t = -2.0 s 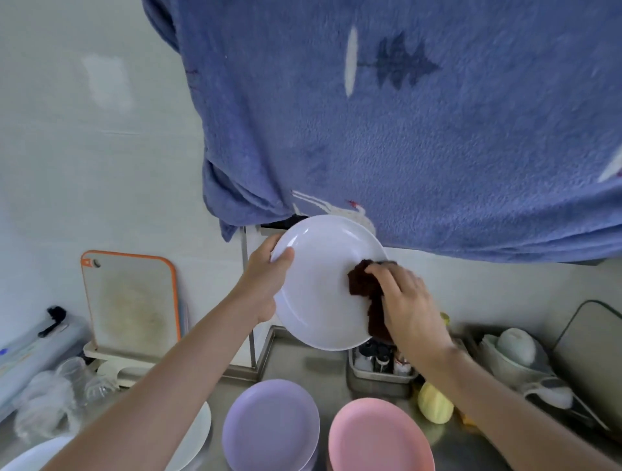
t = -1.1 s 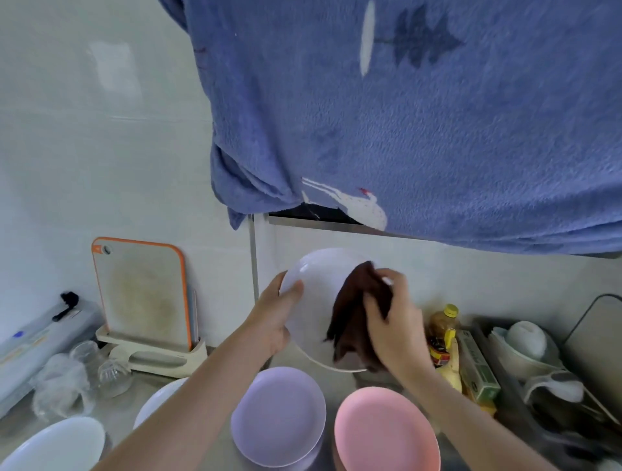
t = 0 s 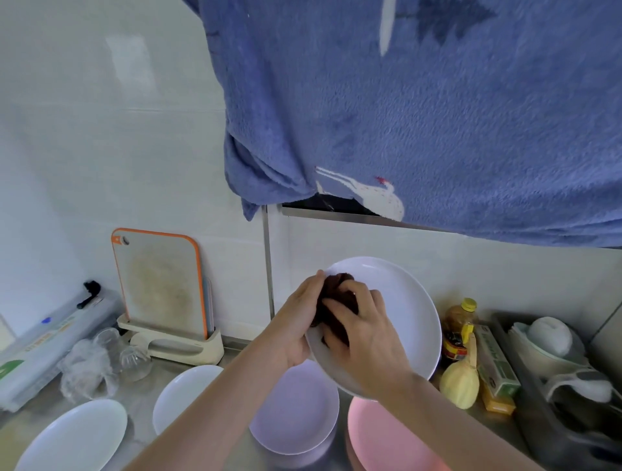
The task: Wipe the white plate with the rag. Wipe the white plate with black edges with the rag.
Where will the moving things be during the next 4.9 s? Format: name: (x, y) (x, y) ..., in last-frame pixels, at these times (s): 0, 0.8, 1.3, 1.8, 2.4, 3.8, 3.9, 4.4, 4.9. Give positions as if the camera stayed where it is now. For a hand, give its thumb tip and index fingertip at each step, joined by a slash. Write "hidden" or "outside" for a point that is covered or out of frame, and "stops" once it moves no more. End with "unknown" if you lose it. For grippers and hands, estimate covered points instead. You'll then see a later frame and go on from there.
plain white plate: (374, 328) (422, 397) (470, 445) outside (497, 469) stops
white plate with black edges: hidden outside outside outside outside (482, 397) (442, 374) (334, 345) (325, 342)
dark brown rag: (334, 306) (427, 439) outside outside outside (462, 343) (411, 337) (335, 300) (290, 347)
left hand: (325, 272)/(343, 283) (396, 367)/(393, 352) unknown
right hand: (320, 322)/(318, 300) (434, 462)/(418, 445) outside outside outside (476, 368)/(458, 333) (429, 365)/(405, 327) (345, 314)/(330, 292) (318, 345)/(279, 345)

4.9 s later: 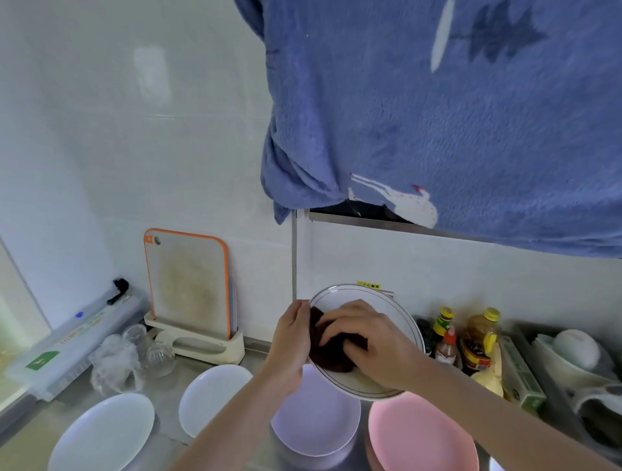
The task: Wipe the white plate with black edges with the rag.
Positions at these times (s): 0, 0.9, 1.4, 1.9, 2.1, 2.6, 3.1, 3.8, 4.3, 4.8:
white plate with black edges: (365, 341) (358, 333) (374, 339) (354, 340) (365, 337) (373, 325) (411, 307) (540, 368) outside outside
dark brown rag: (332, 345) (375, 353) (337, 321) (368, 359) (334, 368) (365, 292) (407, 347) (555, 452) outside outside
left hand: (308, 307)/(317, 319) (306, 294)/(322, 307) (327, 288)/(339, 301) (308, 294)/(324, 301) (315, 297)/(324, 315) (332, 280)/(342, 289) (363, 265)/(377, 270) (474, 307)/(486, 320) outside outside
right hand: (358, 343)/(322, 342) (400, 360)/(368, 350) (352, 332)/(326, 319) (388, 375)/(358, 361) (359, 375)/(325, 367) (380, 309)/(360, 283) (420, 352)/(406, 357) (580, 456)/(550, 454) outside outside

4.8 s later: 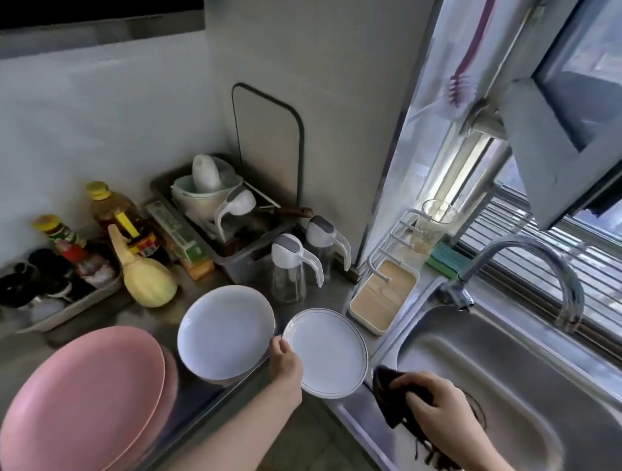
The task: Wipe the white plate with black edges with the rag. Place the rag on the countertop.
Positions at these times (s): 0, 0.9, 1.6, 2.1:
dark brown rag: (403, 403) (361, 365) hidden hidden
left hand: (281, 340)/(284, 335) (294, 371)/(285, 343) unknown
right hand: (411, 397)/(389, 394) (368, 360)/(352, 349) unknown

